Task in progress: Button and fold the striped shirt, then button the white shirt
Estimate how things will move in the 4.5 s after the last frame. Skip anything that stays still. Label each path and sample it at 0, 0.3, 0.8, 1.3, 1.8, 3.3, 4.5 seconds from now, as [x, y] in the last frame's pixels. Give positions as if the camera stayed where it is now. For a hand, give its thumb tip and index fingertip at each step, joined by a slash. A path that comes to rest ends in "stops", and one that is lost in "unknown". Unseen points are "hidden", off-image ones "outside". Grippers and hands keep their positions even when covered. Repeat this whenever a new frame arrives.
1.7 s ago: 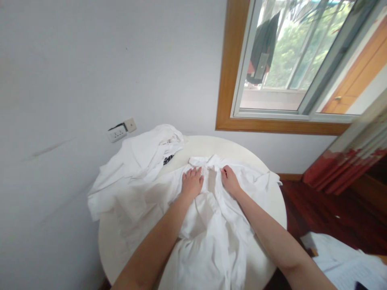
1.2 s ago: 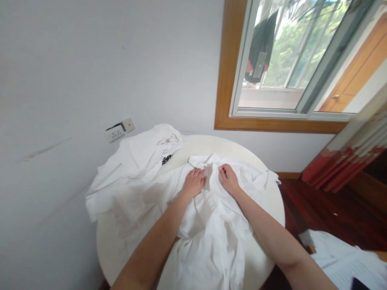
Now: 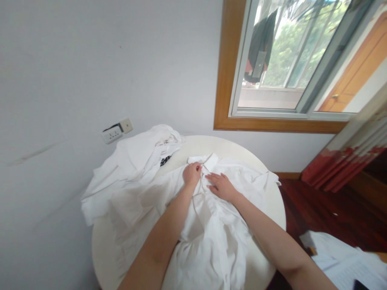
left hand: [201, 167]/[200, 168] [200, 167]/[199, 169] [199, 168]/[201, 159] [196, 172]/[201, 168] [202, 174]/[204, 166] [197, 188]/[195, 180] [197, 194]/[201, 186]
right hand: [209, 187]/[205, 178] [213, 189]/[206, 186] [211, 188]/[206, 184] [213, 184]/[208, 177] [210, 188]/[207, 179] [218, 187]/[213, 178] [209, 189]/[204, 189]

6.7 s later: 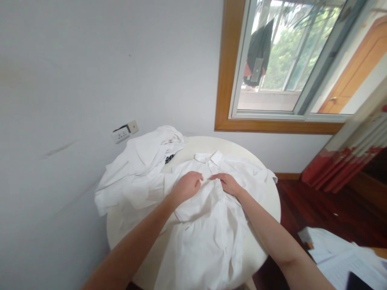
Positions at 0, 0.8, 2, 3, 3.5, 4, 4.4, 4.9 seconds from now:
left hand: [202, 179]/[207, 177] [212, 195]/[216, 183] [211, 179]/[216, 174] [178, 170]/[177, 169] [150, 174]/[147, 173] [168, 175]/[172, 170] [192, 184]/[190, 175] [194, 177]/[193, 171]
right hand: [219, 181]/[211, 179] [218, 176]/[220, 177] [214, 185]/[212, 186] [213, 183]/[211, 176] [208, 185]/[205, 179] [208, 185]/[205, 179] unknown

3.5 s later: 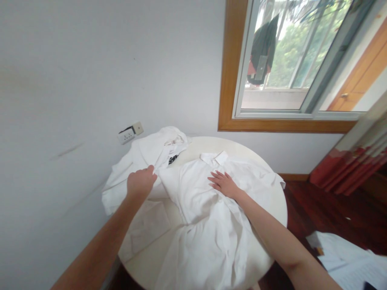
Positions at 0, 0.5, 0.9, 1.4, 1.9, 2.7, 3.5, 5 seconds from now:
left hand: [154, 174]/[151, 173] [172, 175]/[176, 170] [196, 184]/[194, 175] [197, 177]/[196, 171] [203, 180]/[198, 171] [211, 180]/[210, 170] [210, 178]/[209, 168] [205, 170]/[206, 163]

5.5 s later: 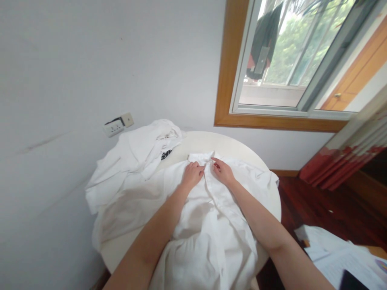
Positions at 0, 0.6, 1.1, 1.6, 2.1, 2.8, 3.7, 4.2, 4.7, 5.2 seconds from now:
left hand: [203, 171]/[205, 169] [199, 170]/[202, 167] [205, 166]/[206, 164] [205, 165]/[205, 164] stops
right hand: [215, 167]/[212, 159] [211, 166]/[208, 161] [213, 166]/[211, 160] [212, 167]/[211, 160] [210, 165]/[210, 167] [210, 164]/[208, 165] [208, 165]/[206, 165] stops

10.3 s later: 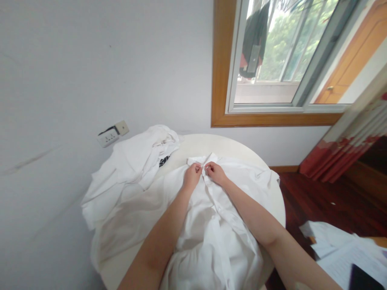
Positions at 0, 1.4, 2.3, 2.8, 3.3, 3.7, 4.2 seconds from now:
left hand: [202, 168]/[201, 167] [197, 184]/[196, 175] [195, 172]/[198, 164] [199, 178]/[205, 175] [199, 179]/[204, 178] [196, 179]/[201, 174] [197, 178]/[201, 174]
right hand: [208, 169]/[205, 168] [211, 190]/[210, 180] [209, 176]/[206, 172] [210, 178]/[205, 174] [205, 182]/[208, 184] [202, 183]/[205, 174] [207, 178]/[207, 178]

